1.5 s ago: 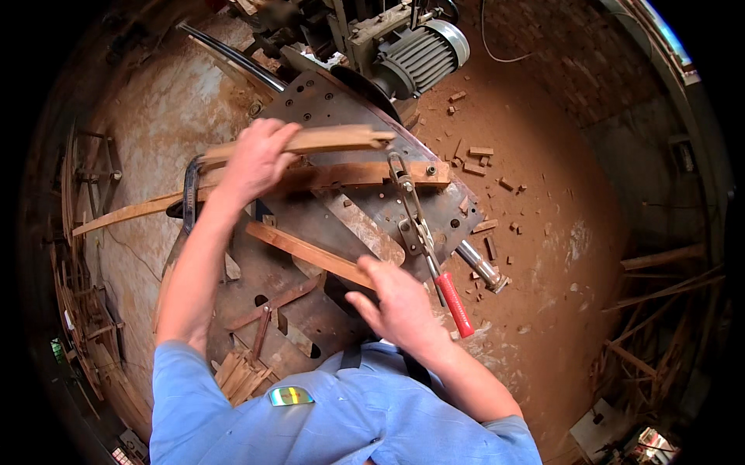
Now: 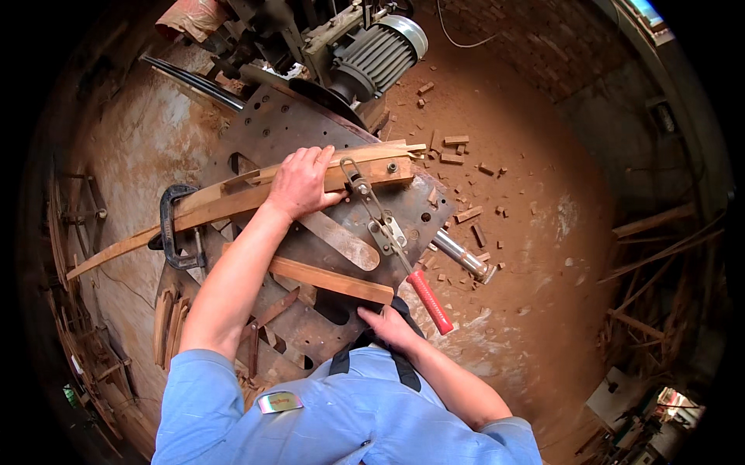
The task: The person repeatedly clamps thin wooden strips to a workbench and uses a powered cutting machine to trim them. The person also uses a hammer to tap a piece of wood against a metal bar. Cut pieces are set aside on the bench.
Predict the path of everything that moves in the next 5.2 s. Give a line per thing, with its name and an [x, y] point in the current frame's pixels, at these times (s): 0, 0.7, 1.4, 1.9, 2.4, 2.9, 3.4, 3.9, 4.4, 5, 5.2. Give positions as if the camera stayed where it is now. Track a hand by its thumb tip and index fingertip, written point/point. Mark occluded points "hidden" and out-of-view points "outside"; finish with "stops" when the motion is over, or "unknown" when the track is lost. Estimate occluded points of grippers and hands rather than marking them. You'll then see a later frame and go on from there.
light wooden strips bundle: [324, 164] [326, 160] [324, 156] [316, 159] [317, 162] [327, 148] [192, 329] [214, 391] [219, 383] stops
dark brown wooden strips bundle: hidden hidden hidden hidden hidden hidden [171, 375] [171, 375] [168, 366] [159, 341] [184, 264]
sliding metal table with wooden jig and clamps: [309, 244] [296, 232] [292, 226] [289, 222] [305, 239] [296, 249] stops
left hand: [339, 192]/[330, 147] [331, 188]/[326, 145] [328, 187]/[323, 145] [330, 183]/[323, 142] [336, 181]/[323, 143] [347, 158]/[327, 124] [208, 341]/[187, 327] [223, 393]/[211, 382] [193, 353]/[178, 344] [176, 345]/[160, 332] [203, 259]/[189, 235]
right hand: [359, 309]/[359, 302] [349, 297]/[349, 284] [344, 293]/[345, 278] [348, 286]/[349, 273] [356, 301]/[357, 289] [357, 306]/[357, 294] [374, 289]/[366, 288] [386, 279]/[371, 278] [400, 272]/[387, 273] [378, 288]/[374, 284] [369, 290]/[366, 286]

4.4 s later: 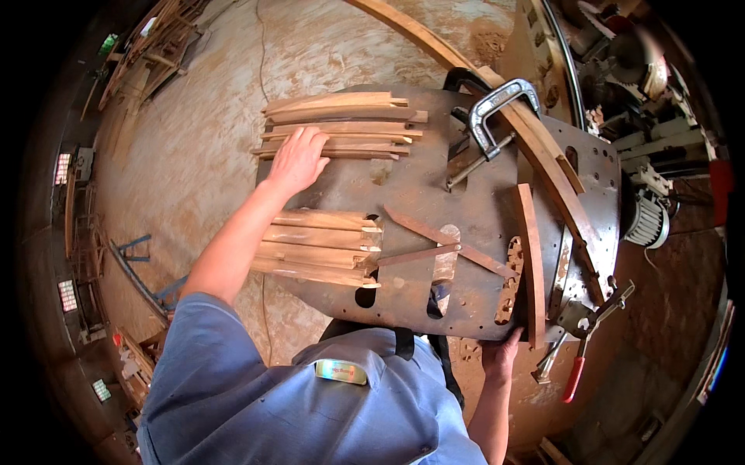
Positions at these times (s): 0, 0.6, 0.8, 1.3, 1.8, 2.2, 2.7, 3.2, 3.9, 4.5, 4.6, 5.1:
dark brown wooden strips bundle: [334, 151] [440, 154] [589, 208] [605, 245] [596, 239] [602, 240] [613, 252] [615, 258] [610, 254] [606, 243] [605, 241] [617, 250]
sliding metal table with wooden jig and clamps: [471, 215] [471, 215] [471, 215] [471, 215] [471, 215] [471, 215] [491, 229] [495, 221] [513, 226] [524, 236] [530, 236] [571, 254]
left hand: [323, 160]/[324, 136] [352, 144]/[363, 117] [518, 170]/[543, 152] [597, 256]/[611, 253] [592, 250]/[599, 245] [577, 269]/[602, 244] [577, 260]/[604, 240] [577, 254]/[605, 238] [577, 246]/[606, 234] [582, 263]/[601, 237] [587, 262]/[597, 235] [605, 260]/[612, 237]
right hand: [523, 327]/[506, 312] [505, 318]/[492, 307] [503, 314]/[491, 303] [495, 314]/[477, 311] [497, 320]/[481, 316] [494, 320]/[478, 317] [492, 314]/[485, 304] [486, 305]/[479, 295] [491, 296]/[493, 284] [486, 307]/[473, 304] [489, 312]/[474, 306] [495, 318]/[482, 313]

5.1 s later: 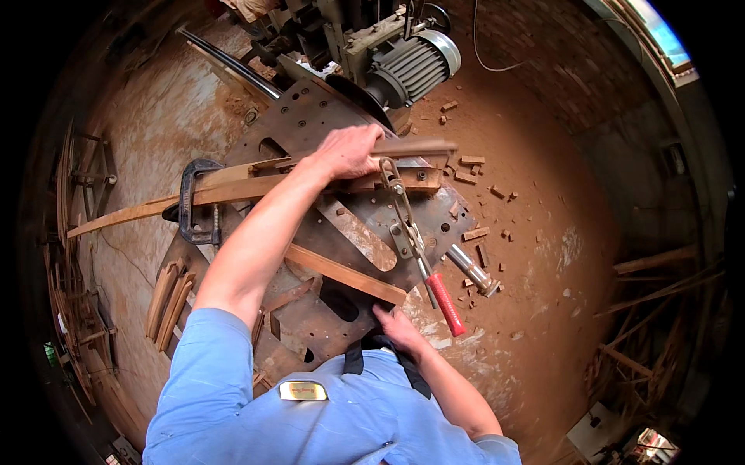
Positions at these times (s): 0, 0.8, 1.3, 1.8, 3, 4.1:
dark brown wooden strips bundle: [363, 151] [323, 139] [353, 131] [371, 157] [358, 159] [355, 156]
sliding metal table with wooden jig and clamps: [320, 235] [320, 235] [320, 235] [320, 235] [317, 237] [305, 219]
left hand: [390, 158]/[377, 134] [288, 107]/[323, 107] [351, 148]/[358, 114] [386, 164]/[388, 147] [364, 190]/[369, 150] [360, 185]/[363, 146]
right hand: [371, 305]/[375, 304] [397, 219]/[415, 168] [472, 167]/[492, 113] [465, 315]/[471, 296] [368, 297]/[364, 289] [362, 284]/[361, 273]

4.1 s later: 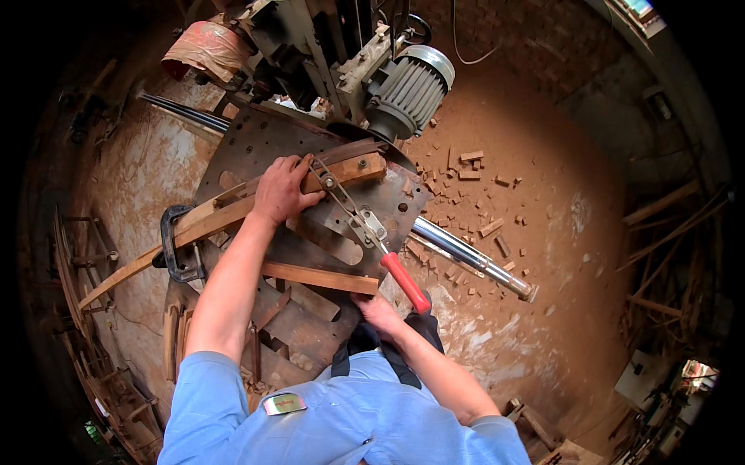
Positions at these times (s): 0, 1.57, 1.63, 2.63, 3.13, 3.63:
dark brown wooden strips bundle: [300, 166] [186, 306] [188, 363] [201, 390] stops
tan wooden strips bundle: [184, 334] [184, 334] [184, 334] [190, 348] [174, 334] [315, 170]
sliding metal table with wooden jig and clamps: [294, 246] [306, 277] stops
left hand: [317, 194]/[310, 156] [191, 338]/[178, 323] [197, 369]/[183, 357] [198, 360]/[182, 351] [180, 349]/[166, 331] [331, 164]/[338, 140]
right hand: [349, 292]/[350, 283] [376, 297]/[371, 297] [385, 288]/[379, 292] [387, 284]/[381, 290] [375, 299]/[374, 299] [377, 300]/[375, 299]

